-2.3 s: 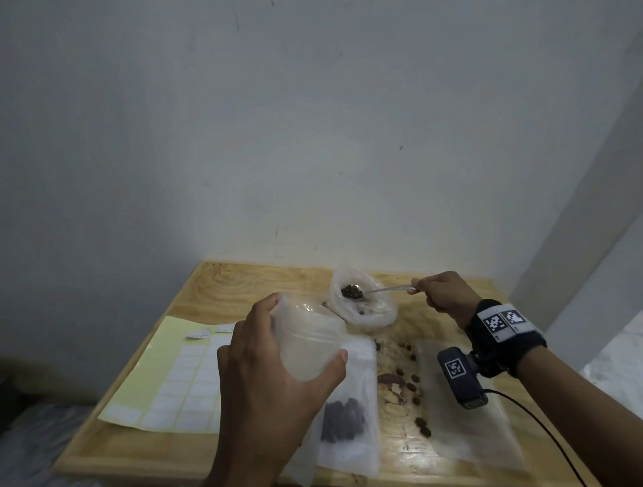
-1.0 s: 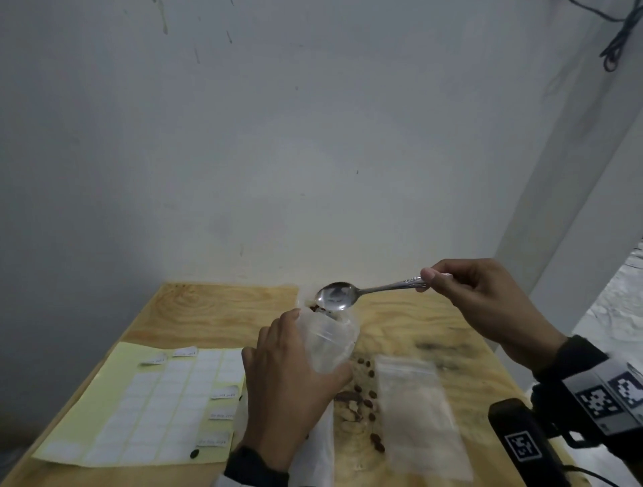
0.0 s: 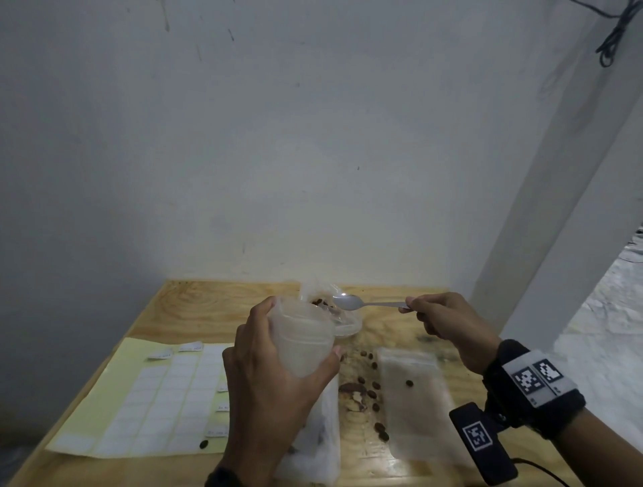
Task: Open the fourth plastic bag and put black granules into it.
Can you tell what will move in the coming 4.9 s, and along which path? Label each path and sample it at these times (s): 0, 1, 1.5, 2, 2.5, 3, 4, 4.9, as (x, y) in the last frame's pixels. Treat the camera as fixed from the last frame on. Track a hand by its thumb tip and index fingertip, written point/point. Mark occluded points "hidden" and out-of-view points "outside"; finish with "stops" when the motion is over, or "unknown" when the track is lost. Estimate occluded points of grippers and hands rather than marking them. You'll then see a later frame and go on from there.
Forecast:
translucent zip pouch: (303, 359) (321, 408) outside outside outside outside outside outside
metal spoon: (377, 303) hidden hidden (359, 331) stops
left hand: (345, 357)/(285, 300) (378, 388)/(301, 306) (331, 360)/(329, 377) (308, 389)/(310, 417) (321, 410)/(322, 444) (317, 418)/(313, 453) (326, 432)/(319, 409) (257, 368)/(275, 376)
right hand: (408, 296)/(400, 313) (362, 342)/(354, 357) (389, 350)/(386, 368) (346, 399)/(340, 393) (350, 416)/(348, 411) (376, 434)/(395, 462) (367, 441)/(394, 470) (350, 434)/(346, 438)

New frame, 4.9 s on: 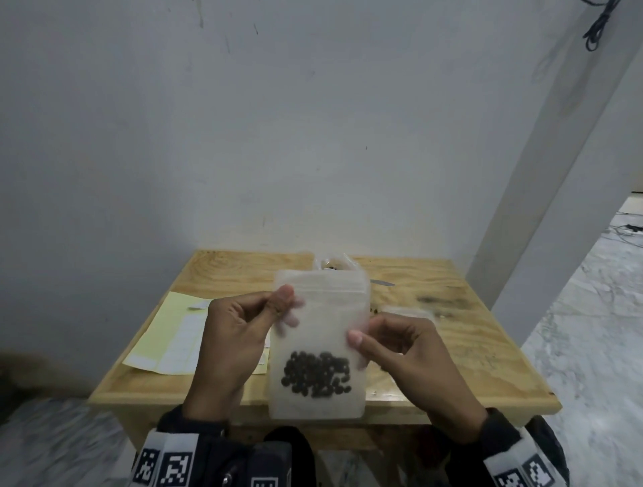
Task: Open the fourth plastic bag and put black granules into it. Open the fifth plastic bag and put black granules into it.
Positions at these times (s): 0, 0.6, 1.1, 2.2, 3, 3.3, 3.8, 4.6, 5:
translucent zip pouch: (320, 344) (316, 316) (315, 333) (341, 369) stops
translucent zip pouch: (410, 314) (410, 314) (410, 314) (447, 335) (460, 292) (463, 311) (430, 302) (396, 276) (371, 264)
left hand: (288, 289)/(301, 297) (288, 312)/(285, 303) (291, 322)/(281, 311) (387, 326)/(386, 332) (396, 278)/(391, 279) (394, 281)/(396, 287) (364, 278)/(340, 259) (357, 271)/(366, 283) (366, 280)/(369, 306)
right hand: (356, 337)/(353, 344) (337, 306)/(348, 303) (337, 318)/(355, 314) (433, 334)/(443, 345) (458, 292)/(463, 303) (452, 287)/(439, 284) (406, 296)/(394, 293) (375, 287)/(381, 304) (373, 280)/(377, 300)

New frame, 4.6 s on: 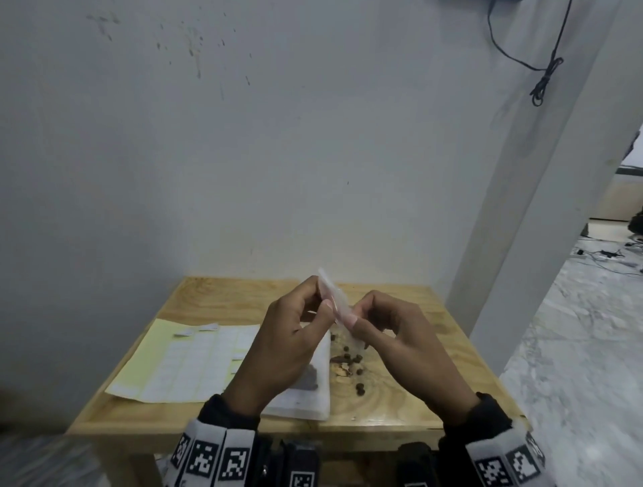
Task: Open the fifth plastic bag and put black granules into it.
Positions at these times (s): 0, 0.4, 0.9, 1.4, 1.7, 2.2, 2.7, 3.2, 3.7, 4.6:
translucent zip pouch: (337, 309) (324, 297) (331, 337) (336, 333) (332, 322) (321, 326) (315, 322) (305, 314) (278, 305) (281, 301)
metal spoon: (345, 304) (345, 304) (345, 304) (345, 304) (345, 304) (345, 304) (345, 304) (345, 304) (339, 305) (361, 287)
left hand: (331, 300)/(340, 311) (340, 307)/(343, 333) (334, 310)/(349, 335) (335, 309)/(331, 338) (326, 320)/(305, 326) (357, 359)/(323, 281) (353, 355)/(318, 286) (325, 347)/(292, 288) (302, 334)/(265, 286) (305, 335)/(272, 285)
right hand: (348, 314)/(354, 330) (347, 307)/(351, 327) (353, 305)/(346, 340) (352, 299)/(361, 327) (361, 305)/(376, 325) (343, 317)/(351, 305) (334, 307)/(320, 329) (341, 280)/(340, 293) (354, 302)/(367, 324) (373, 266)/(375, 279)

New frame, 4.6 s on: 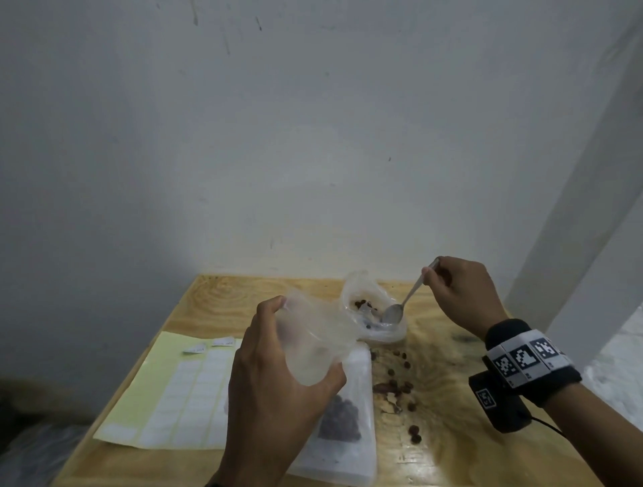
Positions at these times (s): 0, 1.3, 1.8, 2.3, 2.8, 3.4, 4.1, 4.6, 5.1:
translucent zip pouch: (313, 339) (297, 345) (291, 347) (289, 350) (285, 347) (288, 343) (328, 348) (335, 346) (364, 331)
metal spoon: (410, 294) (393, 287) (392, 290) (393, 298) (381, 303) (385, 297) (418, 297) (429, 294) (443, 276)
left hand: (346, 375)/(298, 307) (340, 387)/(286, 308) (329, 391)/(276, 308) (328, 393)/(277, 309) (325, 388)/(273, 306) (329, 384)/(276, 302) (368, 395)/(316, 303) (373, 392)/(320, 304) (393, 362)/(347, 302)
right hand: (425, 268)/(428, 283) (426, 273)/(416, 290) (406, 276)/(408, 289) (416, 283)/(415, 302) (397, 293)/(396, 310) (404, 291)/(396, 305) (449, 291)/(433, 303) (470, 298)/(455, 303) (498, 269)/(486, 285)

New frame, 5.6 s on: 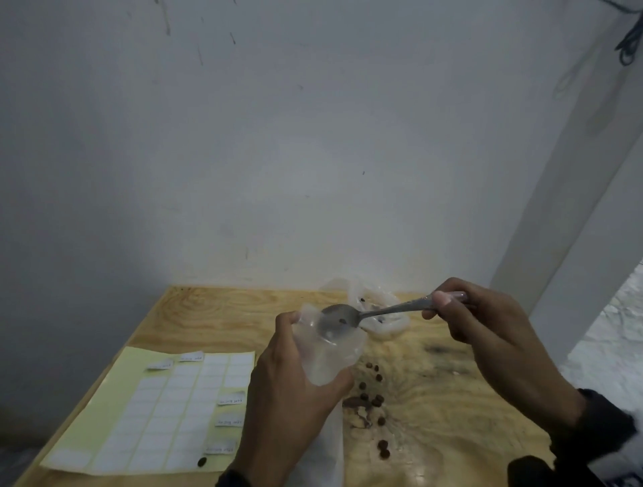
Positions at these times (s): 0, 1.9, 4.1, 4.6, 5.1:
translucent zip pouch: (328, 347) (308, 367) hidden hidden (286, 365)
metal spoon: (390, 309) (402, 318) stops
left hand: (359, 371)/(312, 319) (278, 313)/(279, 307) unknown
right hand: (438, 289)/(425, 321) (435, 318)/(427, 333) (415, 293)/(425, 317) (417, 290)/(426, 311) (422, 307)/(432, 332)

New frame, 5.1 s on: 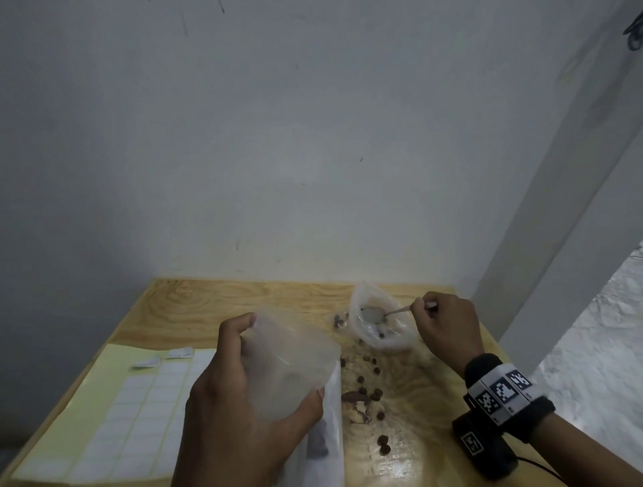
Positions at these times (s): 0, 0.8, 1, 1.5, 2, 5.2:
translucent zip pouch: (287, 367) (288, 354) (287, 356) (281, 356) (292, 348) (280, 368)
metal spoon: (396, 311) (386, 321) (385, 318) (380, 328) (395, 308) (373, 309)
crumpled plastic bag of black granules: (381, 319) (363, 329) (361, 330) (362, 340) (356, 316) (356, 316)
left hand: (324, 417)/(257, 316) (329, 392)/(276, 317) (327, 394)/(273, 319) (323, 394)/(268, 318) (336, 387)/(277, 313) (305, 405)/(255, 327)
right hand: (420, 300)/(431, 325) (395, 312)/(410, 331) (399, 300)/(407, 326) (391, 307)/(394, 326) (433, 296)/(423, 313) (396, 291)/(398, 311)

